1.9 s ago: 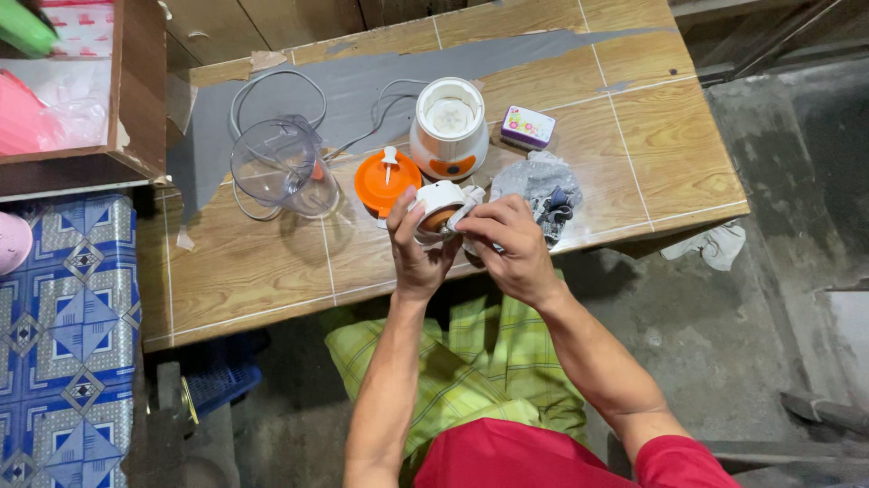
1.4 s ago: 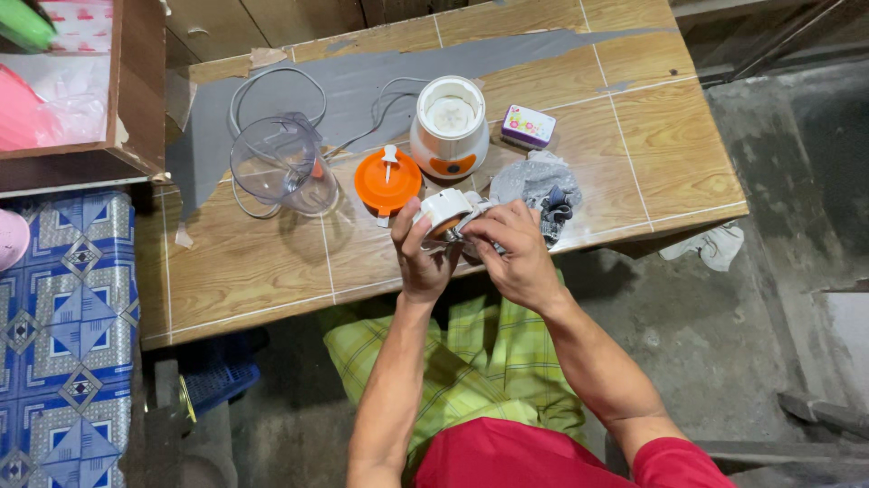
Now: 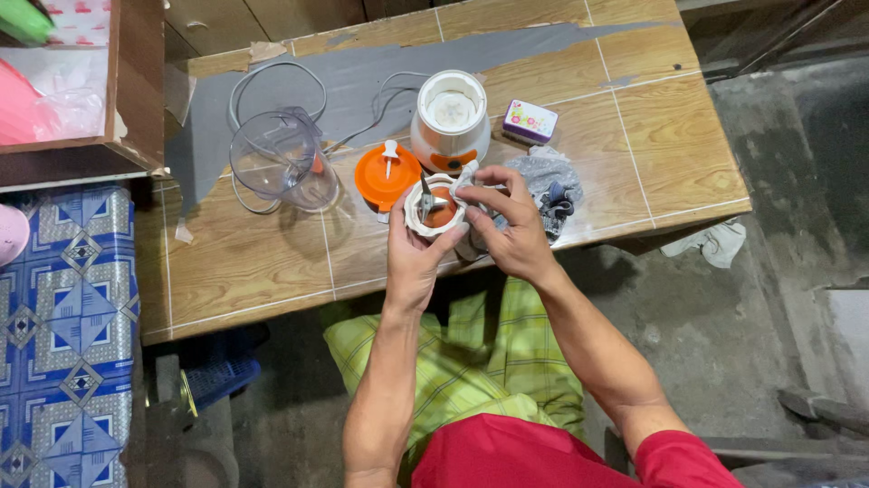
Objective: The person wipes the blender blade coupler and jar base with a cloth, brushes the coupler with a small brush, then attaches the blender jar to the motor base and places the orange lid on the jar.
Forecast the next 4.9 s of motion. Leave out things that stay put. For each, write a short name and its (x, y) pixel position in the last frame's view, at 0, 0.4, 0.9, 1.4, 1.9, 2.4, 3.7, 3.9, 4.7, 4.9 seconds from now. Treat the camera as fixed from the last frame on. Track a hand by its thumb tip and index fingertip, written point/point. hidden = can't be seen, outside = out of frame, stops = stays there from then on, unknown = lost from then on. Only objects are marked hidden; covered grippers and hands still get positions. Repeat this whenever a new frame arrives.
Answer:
white and orange blender blade coupler: (434, 206) (437, 214) (438, 213) (436, 208) (437, 204) (440, 209) (409, 210) (412, 207) stops
gray patterned cloth: (536, 188) (530, 190) (530, 191) (534, 192) (521, 198) (519, 199) (506, 215) stops
small purple floral scrub brush: (530, 122) (530, 122) (530, 122) (530, 122) (530, 122) (530, 122) (555, 110) (491, 175) (468, 185) (475, 184)
left hand: (461, 232)/(425, 187) (465, 233)/(423, 195) (462, 234)/(421, 195) (458, 230)/(416, 190) (451, 227)/(419, 193) (449, 230)/(421, 198) (395, 219)/(388, 196) (400, 214)/(392, 198) (420, 217)/(395, 190) (408, 213)/(393, 189)
right hand: (470, 214)/(462, 192) (481, 227)/(469, 213) (472, 220)/(464, 204) (464, 214)/(482, 192) (506, 187)/(523, 169) (494, 190)/(515, 174) (545, 136)/(576, 94) (514, 206)/(527, 151) (497, 213)/(492, 158) (502, 213)/(500, 157)

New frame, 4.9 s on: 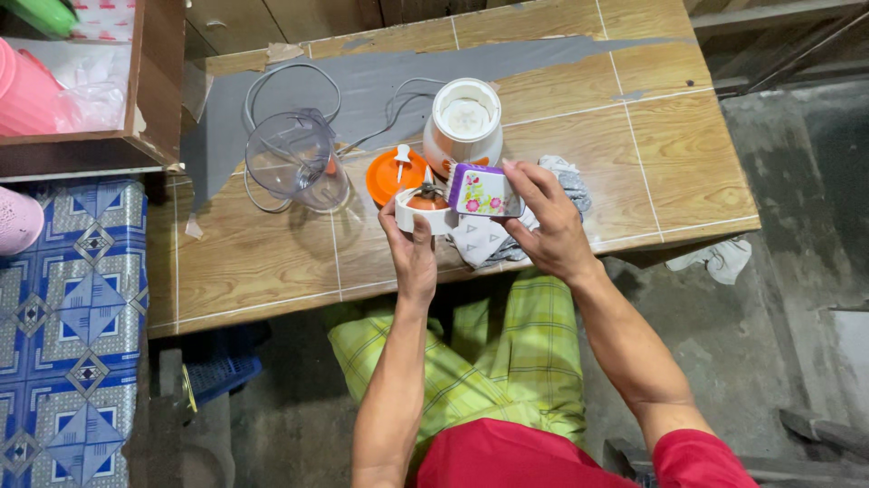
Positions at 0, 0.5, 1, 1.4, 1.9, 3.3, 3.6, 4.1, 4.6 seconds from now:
small purple floral scrub brush: (483, 191) (482, 184) (481, 187) (483, 182) (479, 188) (487, 201) (481, 203) (495, 205) (501, 198)
left hand: (416, 217)/(401, 193) (387, 215)/(427, 189) (388, 215)/(430, 193) (390, 217)/(415, 190) (404, 222)/(419, 191) (471, 232)/(395, 196) (477, 233)/(405, 204) (464, 225)/(394, 206) (460, 226)/(391, 205)
right hand: (509, 221)/(509, 166) (495, 216)/(502, 158) (498, 213)/(502, 157) (499, 212)/(505, 156) (505, 213)/(503, 161) (506, 234)/(518, 181) (503, 235)/(512, 180) (509, 235)/(524, 184) (512, 234)/(530, 182)

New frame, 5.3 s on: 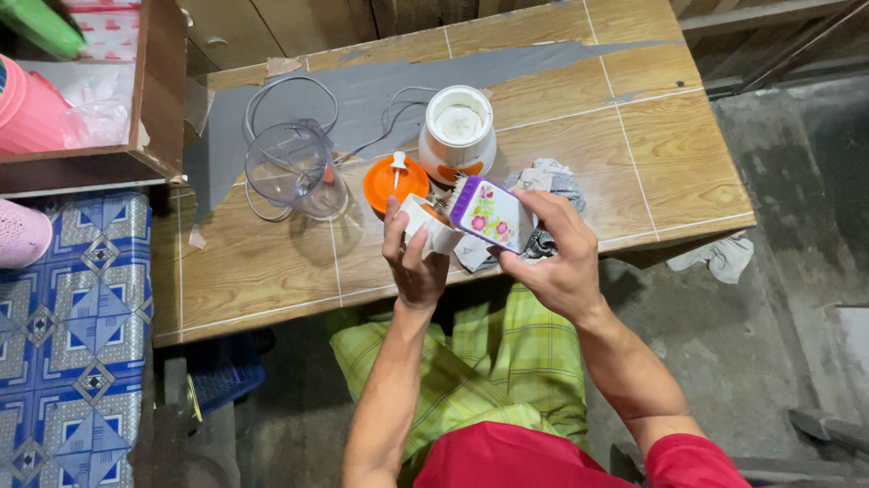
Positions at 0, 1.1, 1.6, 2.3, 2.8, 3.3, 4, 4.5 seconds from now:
white and orange blender blade coupler: (430, 225) (434, 230) (429, 228) (391, 226) (413, 231) (462, 248) (467, 247) (436, 247)
small purple floral scrub brush: (489, 213) (500, 206) (493, 223) (548, 166) (538, 129) (541, 165) (591, 128) (556, 121)
left hand: (449, 226)/(423, 229) (446, 230)/(431, 239) (443, 227)/(428, 237) (430, 226)/(359, 220) (451, 241)/(384, 208) (483, 269)/(450, 223) (490, 262)/(458, 226) (447, 263)/(442, 227)
right hand: (501, 250)/(522, 191) (504, 246)/(534, 194) (500, 257)/(522, 204) (571, 180)/(548, 170) (537, 143)/(551, 103) (551, 191)/(545, 147) (588, 160)/(585, 124) (552, 136)/(572, 94)

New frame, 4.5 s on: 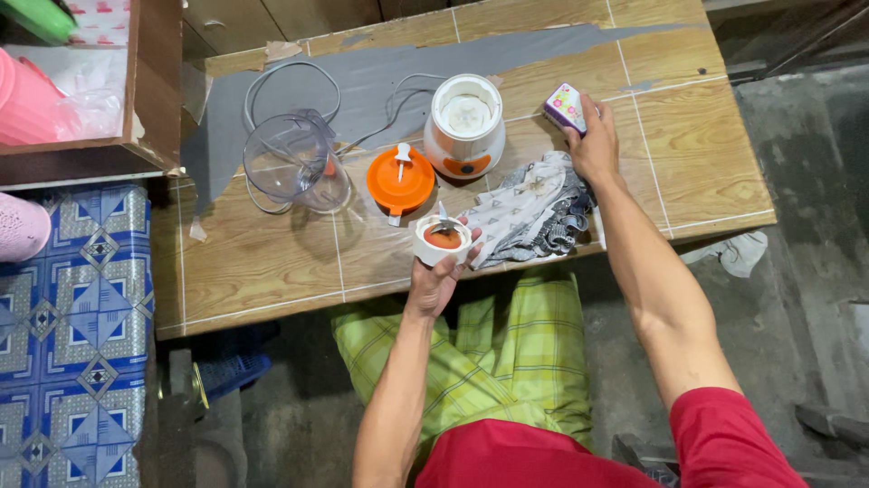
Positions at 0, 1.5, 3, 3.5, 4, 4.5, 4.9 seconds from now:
white and orange blender blade coupler: (443, 240) (445, 221) (469, 224) (465, 221) (470, 219) (490, 210) (495, 210)
gray patterned cloth: (530, 210) (497, 208) (550, 169) stops
left hand: (454, 257)/(448, 219) (474, 242)/(432, 197) (440, 221)/(469, 217) (438, 219)/(467, 214) (461, 221)/(463, 222) (350, 181)/(249, 192) (343, 166)/(249, 178)
right hand: (563, 125)/(585, 80) (486, 242)/(467, 219) (475, 231)/(477, 202) (475, 229)/(475, 194) (454, 247)/(495, 190) (489, 224)/(504, 189) (493, 229)/(504, 191)

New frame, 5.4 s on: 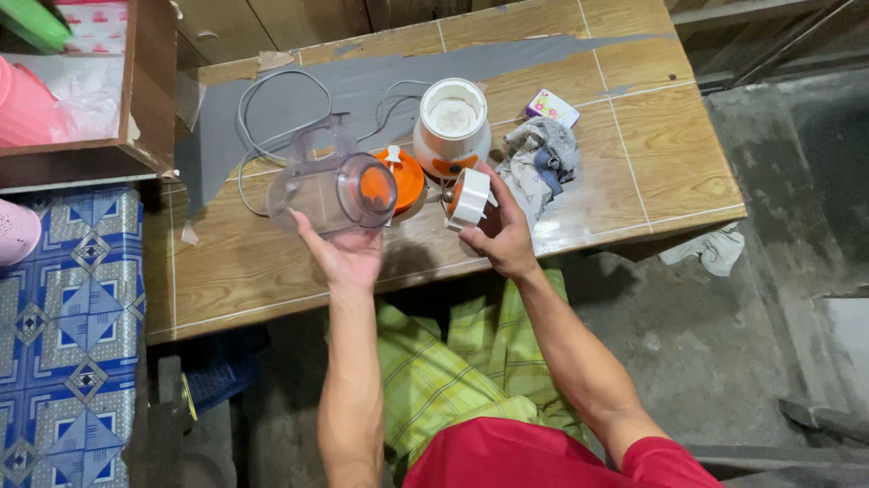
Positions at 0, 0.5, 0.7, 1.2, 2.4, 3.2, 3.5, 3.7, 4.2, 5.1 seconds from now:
white and orange blender blade coupler: (467, 199) (461, 198) (460, 198) (461, 200) (463, 203) (463, 205) (472, 198) (457, 210) (432, 223) (439, 222)
clear plastic blender jar: (334, 192) (369, 194) (371, 196) (371, 198) (371, 202) (360, 209) (340, 215) (334, 217) (342, 221) (371, 211)
left hand: (293, 215)/(332, 187) (333, 215)/(374, 186) (337, 216)/(378, 187) (343, 223)/(385, 198) (344, 227)/(375, 202) (351, 232)/(351, 208) (319, 240)/(347, 216) (305, 248)/(341, 213) (311, 250)/(351, 219) (338, 239)/(376, 205)
right hand: (463, 235)/(482, 167) (461, 243)/(473, 159) (459, 241)/(470, 160) (460, 242)/(468, 159) (468, 240)/(470, 165) (462, 231)/(468, 172) (473, 216)/(485, 175) (446, 227)/(468, 175) (423, 243)/(439, 195) (522, 187)/(527, 190)

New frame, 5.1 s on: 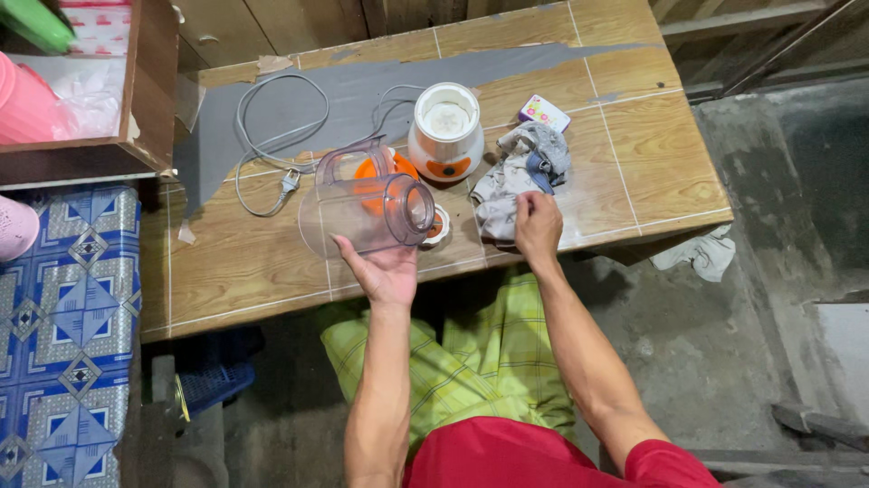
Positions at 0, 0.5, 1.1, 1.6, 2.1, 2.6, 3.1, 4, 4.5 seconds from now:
clear plastic blender jar: (367, 213) (398, 197) (410, 191) (420, 199) (404, 189) (397, 192) (413, 184) (426, 194) (395, 188)
left hand: (334, 240)/(372, 208) (385, 215)/(400, 191) (405, 204)/(404, 187) (426, 219)/(392, 206) (378, 208)/(407, 181) (389, 214)/(400, 189) (412, 220)/(384, 184) (438, 221)/(384, 189) (371, 200)/(398, 186)
right hand: (517, 191)/(521, 195) (456, 190)/(458, 168) (480, 193)/(483, 165) (489, 171)/(482, 174) (501, 186)/(496, 171) (466, 205)/(476, 174) (498, 193)/(491, 176) (504, 189)/(488, 183) (499, 198)/(506, 179)

